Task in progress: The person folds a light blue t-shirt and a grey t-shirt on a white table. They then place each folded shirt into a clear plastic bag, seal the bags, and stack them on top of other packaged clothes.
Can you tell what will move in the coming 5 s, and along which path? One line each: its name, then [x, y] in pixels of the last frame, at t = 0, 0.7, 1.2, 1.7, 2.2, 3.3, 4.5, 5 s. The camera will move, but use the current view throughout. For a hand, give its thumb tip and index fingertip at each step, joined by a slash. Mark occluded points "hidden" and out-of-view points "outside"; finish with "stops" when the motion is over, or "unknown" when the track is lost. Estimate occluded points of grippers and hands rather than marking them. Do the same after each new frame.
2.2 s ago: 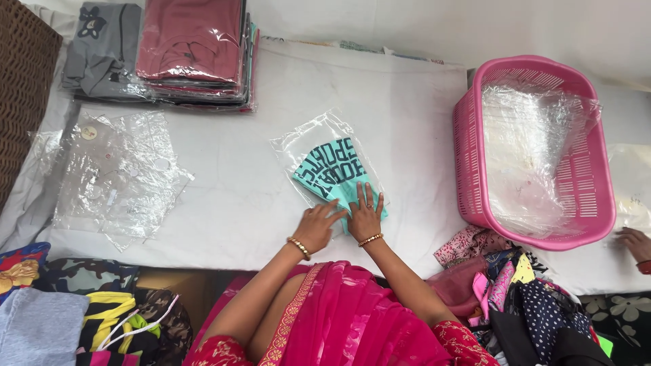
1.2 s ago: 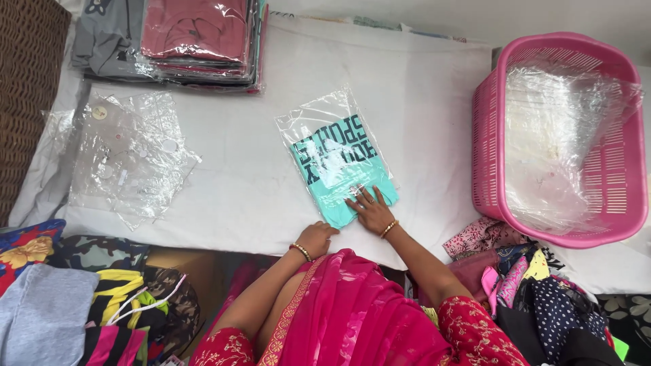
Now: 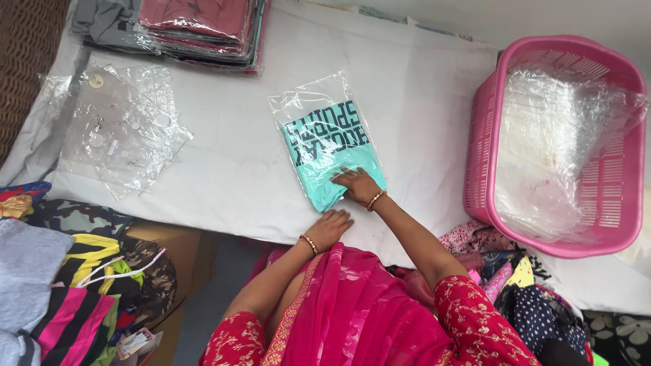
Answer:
turquoise printed t-shirt: [334, 155] [328, 138] [326, 132] [329, 149] [330, 150] [329, 150] [330, 158] [329, 158]
clear plastic bag: [328, 142] [327, 134] [327, 136] [330, 153] stops
left hand: [344, 233]/[351, 222] [343, 239]/[346, 203] [334, 238]/[341, 211] [317, 251]/[332, 232] [311, 218]/[319, 206] [295, 202]/[296, 205] [298, 208]/[290, 204] [300, 200]/[290, 199]
right hand: [345, 194]/[331, 179] [340, 170]/[322, 164] [341, 181]/[319, 166] [332, 206]/[331, 181] [380, 190]/[382, 191] [370, 192]/[371, 196] [370, 199]/[377, 201] [369, 192]/[374, 193]

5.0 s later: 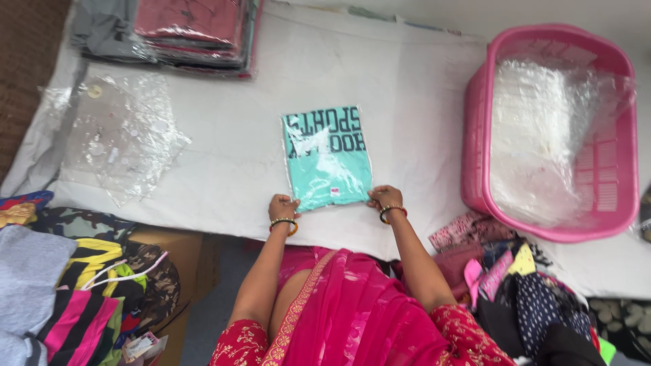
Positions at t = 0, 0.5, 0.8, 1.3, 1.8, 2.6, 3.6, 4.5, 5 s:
turquoise printed t-shirt: [328, 158] [318, 141] [277, 55] outside outside outside stops
clear plastic bag: [328, 158] [318, 141] [276, 55] outside outside outside stops
grey printed t-shirt: [28, 285] [28, 285] [28, 285] [28, 285] [28, 285] [28, 285] [28, 285] [170, 275] [340, 175]
left hand: [300, 201]/[290, 200] [283, 176]/[272, 157] [224, 54]/[206, 23] [170, 14]/outside [166, 33]/[149, 6] [248, 113]/[233, 89] [183, 211]/[179, 197] [276, 240]/[264, 234] [289, 218]/[287, 187]
right hand: [368, 191]/[373, 191] [366, 173]/[372, 157] [334, 57]/[342, 34] [257, 35]/[265, 19] [252, 52]/[258, 38] [288, 156]/[281, 140] [352, 204]/[342, 186] [291, 225]/[293, 176] [409, 146]/[404, 138]

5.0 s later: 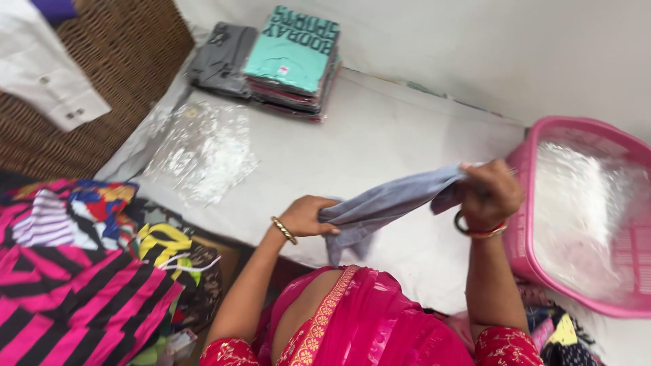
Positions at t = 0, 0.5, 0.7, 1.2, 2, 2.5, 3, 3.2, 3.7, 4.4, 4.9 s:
grey printed t-shirt: [392, 201] [430, 180] [420, 187] [426, 187] [406, 207] [388, 200] [413, 130] [421, 132] [377, 215] [378, 213] [386, 214]
left hand: [338, 235]/[338, 209] [305, 155]/[296, 155] [320, 202]/[319, 195] [345, 257]/[347, 242] [345, 217]/[346, 206] [305, 157]/[300, 152] [327, 53]/[321, 40] [318, 93]/[321, 79] [286, 235]/[298, 229] [299, 217]/[292, 192] [314, 196]/[318, 179]
right hand: [466, 175]/[466, 165] [482, 172]/[494, 164] [465, 213]/[470, 203] [408, 204]/[411, 188] [357, 239]/[357, 217] [503, 245]/[502, 228] [550, 156]/[548, 146] [534, 190]/[541, 188] [462, 296]/[456, 288] [448, 278]/[460, 278] [457, 271]/[465, 276]

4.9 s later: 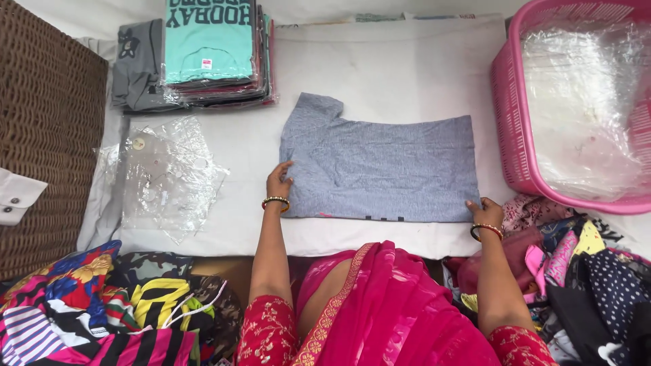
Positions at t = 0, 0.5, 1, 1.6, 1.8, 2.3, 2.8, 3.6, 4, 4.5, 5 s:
grey printed t-shirt: [376, 168] [375, 168] [374, 164] [376, 165] [378, 168] [371, 177] [373, 183] [362, 185] [369, 178] [331, 182] [327, 188]
left hand: [294, 178]/[291, 160] [286, 211]/[276, 189] [332, 203]/[337, 184] [303, 122]/[297, 106] [311, 107]/[293, 88] [292, 171]/[295, 162] [284, 194]/[293, 188] [363, 211]/[365, 206] [382, 221]/[382, 219] [326, 179]/[342, 171] [313, 211]/[303, 198]
right hand: [466, 201]/[476, 203] [472, 208]/[483, 206] [405, 213]/[408, 191] [454, 140]/[452, 121] [460, 129]/[447, 109] [458, 150]/[459, 147] [470, 168]/[468, 155] [454, 162]/[471, 155] [461, 159]/[473, 156] [362, 159]/[364, 155] [304, 166]/[300, 156]

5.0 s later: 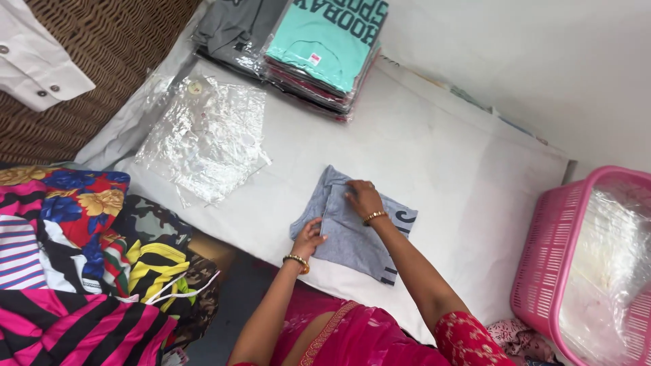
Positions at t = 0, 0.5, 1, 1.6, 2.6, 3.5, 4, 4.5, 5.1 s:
grey printed t-shirt: [354, 224] [341, 214] [346, 208] [369, 201] [360, 216] [363, 205] [366, 214] [371, 208] [371, 208]
left hand: [327, 236]/[322, 218] [299, 233]/[295, 215] [304, 219]/[296, 204] [321, 241]/[332, 239] [331, 165]/[326, 158] [339, 165]/[337, 149] [343, 208]/[345, 184] [318, 265]/[323, 251] [315, 267]/[314, 264]
right hand: [346, 194]/[347, 183] [328, 172]/[332, 165] [357, 176]/[355, 150] [409, 252]/[399, 246] [399, 170]/[399, 173] [392, 173]/[404, 162] [388, 217]/[400, 197] [399, 265]/[405, 249] [549, 310]/[561, 283]

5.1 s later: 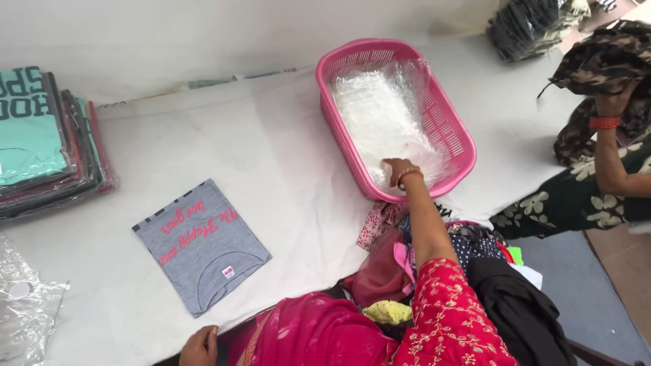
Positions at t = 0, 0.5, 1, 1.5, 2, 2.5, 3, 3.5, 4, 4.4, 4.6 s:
clear plastic bag: [389, 137] [376, 154] [231, 255] [207, 263] outside hidden hidden hidden hidden hidden hidden
clear plastic bag: hidden hidden hidden hidden hidden hidden [401, 125] [403, 122] [317, 142] [247, 218] [228, 229]
left hand: [216, 328]/[215, 326] [235, 313]/[237, 308] [185, 300]/[204, 276] [183, 284]/[165, 271] outside [154, 289]/[120, 286] [197, 286]/[174, 269] [209, 293]/[196, 276] [256, 277]/[242, 251] [220, 273]/[211, 263] [199, 280]/[182, 270]
right hand: [391, 185]/[383, 160] [356, 162]/[364, 134] [236, 258]/[226, 228] [278, 251]/[273, 235] [303, 223]/[297, 210] [394, 174]/[396, 157] [395, 165]/[388, 160] [387, 160]/[390, 160] [285, 185]/[291, 160] [242, 244]/[234, 216] [284, 217]/[283, 190]

